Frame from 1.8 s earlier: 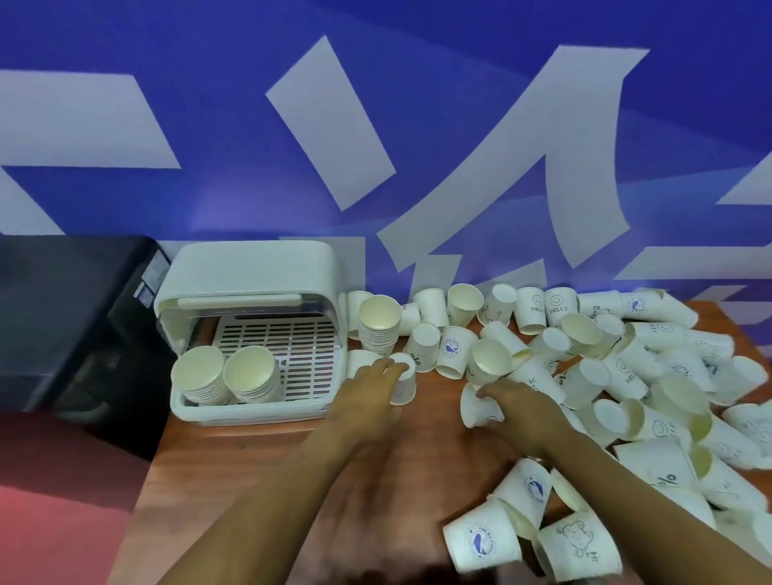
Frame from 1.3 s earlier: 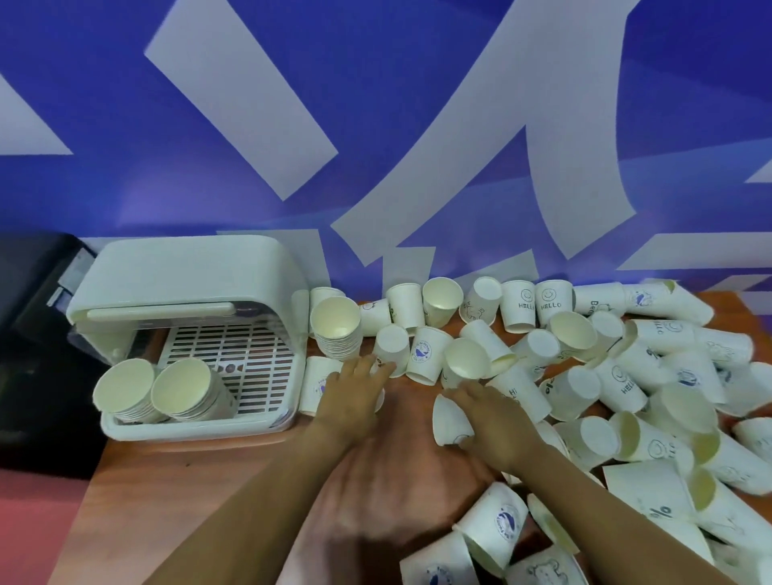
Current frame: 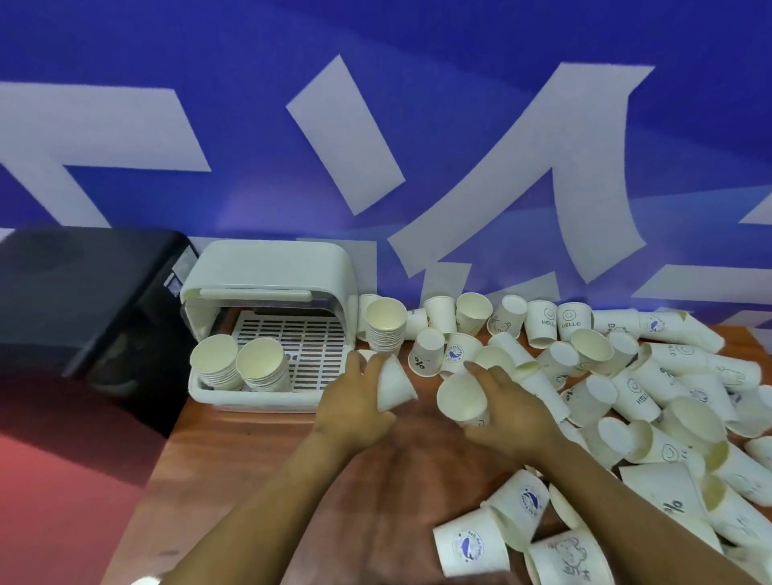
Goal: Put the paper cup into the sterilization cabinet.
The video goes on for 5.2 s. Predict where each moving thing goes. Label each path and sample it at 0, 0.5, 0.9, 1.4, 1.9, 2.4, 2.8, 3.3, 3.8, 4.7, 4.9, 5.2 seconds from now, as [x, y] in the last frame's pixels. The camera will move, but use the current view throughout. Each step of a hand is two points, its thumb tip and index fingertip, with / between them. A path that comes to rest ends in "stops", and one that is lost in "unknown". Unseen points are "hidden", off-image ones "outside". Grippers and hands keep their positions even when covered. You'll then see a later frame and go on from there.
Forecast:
plain white paper cup: [393, 384] [306, 394] [241, 381] [191, 351] [192, 334] [202, 335] [219, 348] [222, 355] [215, 356] stops
white HELLO paper cup: [463, 400] [367, 403] [300, 388] [273, 353] [248, 339] [253, 345] [256, 353] [261, 360] stops
paper cup with blue logo: [472, 543] [472, 543] [472, 543] [472, 543] [472, 543] [472, 543] [472, 543] [472, 543] [472, 543] [485, 534] [486, 535] [478, 534]
paper cup with blue logo: [517, 507] [517, 507] [517, 507] [517, 507] [517, 507] [517, 507] [517, 507] [517, 507] [517, 507] [512, 519] [509, 523] [499, 511]
left hand: [392, 411]/[385, 351] [306, 431]/[296, 359] [242, 414]/[228, 343] [193, 383]/[176, 314] [188, 352]/[172, 302] [209, 346]/[194, 309] [208, 366]/[211, 324] [223, 372]/[212, 326] [269, 404]/[282, 360] [503, 567]/[485, 492] [495, 568]/[484, 492] [490, 557]/[483, 481]
right hand: [460, 424]/[467, 357] [349, 419]/[380, 381] [282, 393]/[315, 361] [254, 374]/[283, 323] [216, 356]/[265, 318] [220, 354]/[260, 317] [228, 364]/[265, 320] [252, 372]/[277, 329] [333, 433]/[353, 401] [528, 526]/[487, 472] [523, 524]/[478, 474] [511, 517]/[478, 466]

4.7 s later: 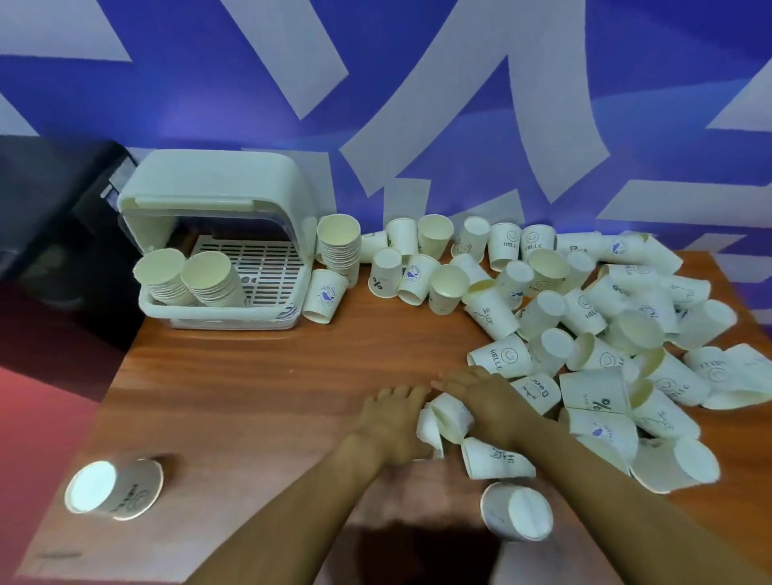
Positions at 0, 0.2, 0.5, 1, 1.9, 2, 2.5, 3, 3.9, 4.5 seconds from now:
paper cup with blue logo: [428, 432] [430, 433] [421, 430] [336, 383] [106, 269] [93, 258] [110, 245] [131, 243] [158, 266] [158, 266]
paper cup with blue logo: [451, 416] [449, 419] [439, 409] [396, 361] [189, 281] [172, 273] [161, 241] [184, 258] [205, 269] [205, 269]
left hand: [435, 452]/[426, 393] [430, 455]/[428, 394] [424, 446]/[425, 383] [344, 407]/[329, 364] [129, 289]/[108, 239] [117, 279]/[96, 228] [124, 260]/[107, 216] [142, 256]/[130, 218] [157, 279]/[155, 237] [286, 318]/[295, 281]
right hand: [464, 421]/[431, 377] [461, 420]/[422, 379] [449, 413]/[422, 371] [402, 383]/[398, 328] [196, 305]/[225, 248] [177, 298]/[209, 243] [156, 262]/[192, 212] [175, 274]/[205, 230] [216, 303]/[246, 262] [334, 319]/[350, 292]

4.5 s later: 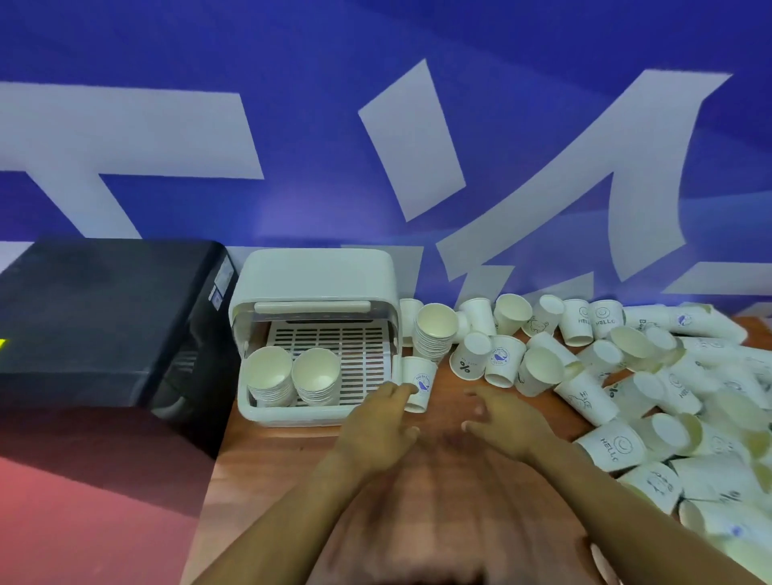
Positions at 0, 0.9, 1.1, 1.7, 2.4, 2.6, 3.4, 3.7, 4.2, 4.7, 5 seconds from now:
paper cup with blue logo: [417, 382] [433, 374] [443, 385] [454, 397] [401, 404] [347, 396] [263, 351] [271, 367] stops
paper cup with percent sign: [470, 356] [469, 357] [471, 367] [488, 360] [457, 366] [411, 374] [325, 348] [317, 369] stops
left hand: [418, 424]/[416, 381] [448, 390]/[422, 359] [454, 391]/[424, 361] [467, 412]/[440, 374] [405, 420]/[386, 362] [352, 417]/[340, 353] [266, 367]/[253, 313] [276, 393]/[260, 332] [291, 395]/[271, 327] [416, 465]/[405, 400] [527, 522]/[500, 456]
right hand: [459, 421]/[463, 387] [478, 360]/[466, 325] [477, 370]/[468, 340] [494, 376]/[489, 326] [459, 400]/[461, 318] [406, 407]/[405, 348] [314, 377]/[332, 314] [318, 398]/[330, 341] [361, 413]/[367, 357] [472, 491]/[477, 433] [587, 521]/[577, 473]

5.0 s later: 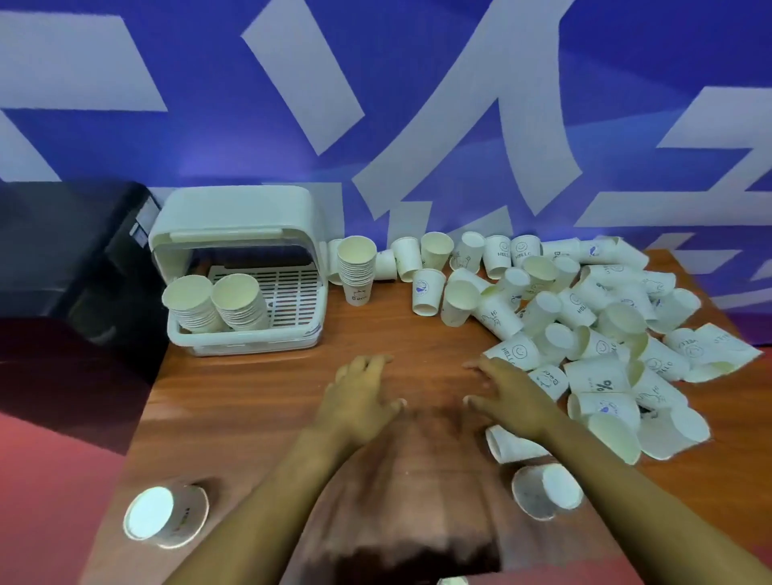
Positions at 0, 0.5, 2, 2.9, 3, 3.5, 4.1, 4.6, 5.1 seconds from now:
paper cup with Hi drawing: [515, 444] [538, 433] [237, 347] [146, 264] [150, 264] [186, 285] [186, 292] stops
paper cup with blue logo: [546, 490] [564, 488] [311, 356] [232, 263] [229, 257] [234, 290] stops
left hand: [406, 397]/[392, 351] [526, 451]/[504, 398] [253, 370]/[233, 314] [165, 288]/[142, 246] [172, 285]/[150, 246] [206, 306]/[182, 273] [206, 318]/[190, 270] [289, 354]/[296, 327] [454, 360]/[448, 333]
right hand: [462, 397]/[460, 363] [546, 504]/[537, 449] [310, 380]/[325, 319] [224, 292]/[245, 236] [221, 285]/[240, 232] [233, 317]/[248, 269] [262, 334]/[272, 296] [356, 369]/[364, 338] [509, 406]/[488, 371]

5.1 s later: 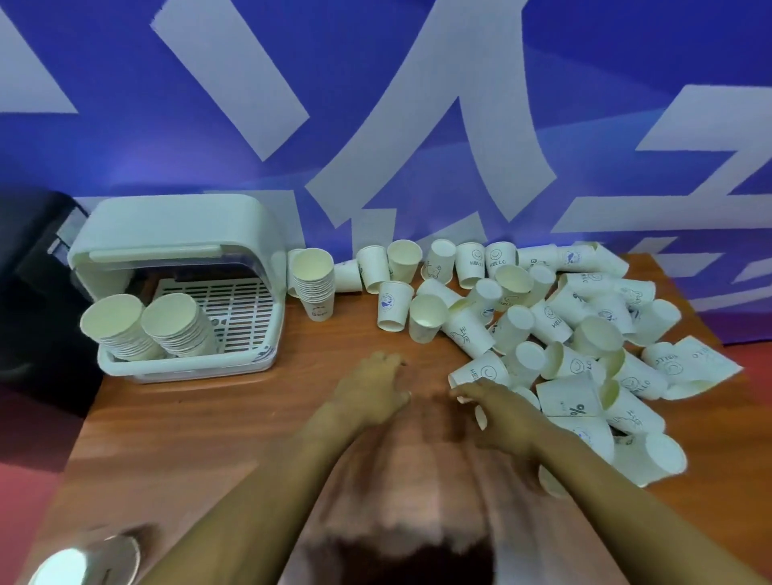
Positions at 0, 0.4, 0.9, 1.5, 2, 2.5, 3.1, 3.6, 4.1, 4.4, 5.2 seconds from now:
HELLO smiley paper cup: [479, 373] [483, 375] [483, 374] [388, 375] [251, 371] [102, 341] [74, 287] [108, 315] [100, 315] [85, 315] hidden
paper cup with Deer print: [513, 404] [499, 422] [499, 422] [448, 404] [307, 408] [179, 363] [144, 291] [149, 312] [145, 311] [143, 313] hidden
left hand: [411, 391]/[407, 359] [475, 388]/[466, 350] [483, 385]/[473, 350] [400, 401]/[376, 363] [256, 404]/[237, 337] [108, 371]/[82, 311] [91, 312]/[58, 256] [126, 347]/[90, 294] [122, 348]/[86, 293] [110, 361]/[88, 310] [131, 343]/[108, 308]
right hand: [471, 439]/[451, 399] [502, 429]/[479, 396] [510, 423]/[476, 389] [444, 419]/[434, 362] [286, 423]/[304, 363] [163, 381]/[176, 321] [125, 314]/[158, 255] [133, 332]/[178, 288] [150, 338]/[192, 290] [180, 357]/[211, 308] [158, 351]/[199, 307]

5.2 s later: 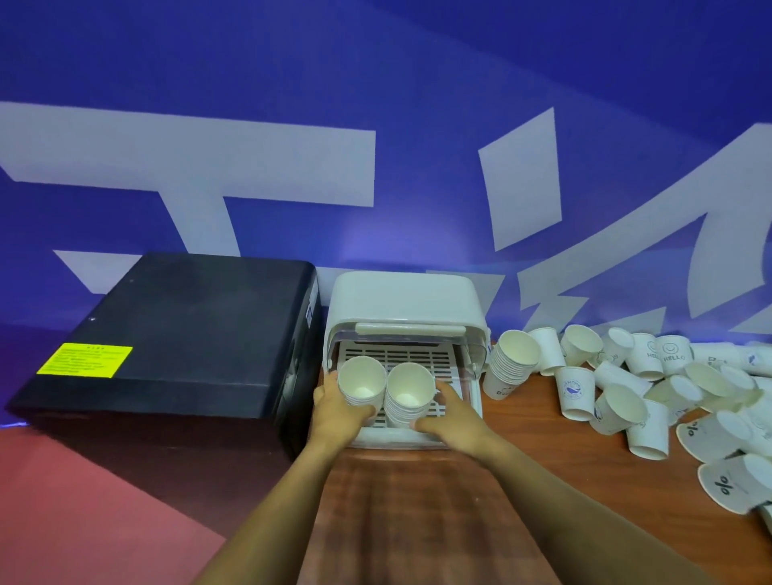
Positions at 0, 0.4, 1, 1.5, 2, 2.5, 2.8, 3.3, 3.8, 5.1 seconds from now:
stack of paper cups: [362, 386] [372, 368] [366, 352] stops
stack of paper cups: [408, 394] [419, 378] [426, 355] stops
white printed paper cup: [618, 409] [618, 409] [618, 409] [618, 409] [618, 409] [618, 409] [619, 406] [616, 420] [568, 437] [366, 391]
paper cup with Hi print: [649, 429] [649, 429] [649, 429] [649, 429] [649, 429] [649, 429] [650, 429] [651, 442] [644, 454] [405, 395]
left hand: [376, 412]/[346, 373] [399, 381]/[363, 354] [393, 347]/[367, 332] [439, 421]/[409, 391] [576, 461]/[534, 425] [669, 447]/[628, 407] [667, 430]/[626, 397] [657, 441]/[624, 398] [612, 446]/[575, 411] [378, 403]/[364, 368]
right hand: [408, 425]/[427, 380] [404, 394]/[431, 358] [413, 353]/[429, 340] [484, 470]/[492, 442] [624, 489]/[622, 460] [683, 437]/[688, 419] [654, 418]/[660, 414] [646, 432]/[658, 428] [642, 463]/[652, 416] [399, 415]/[412, 362]

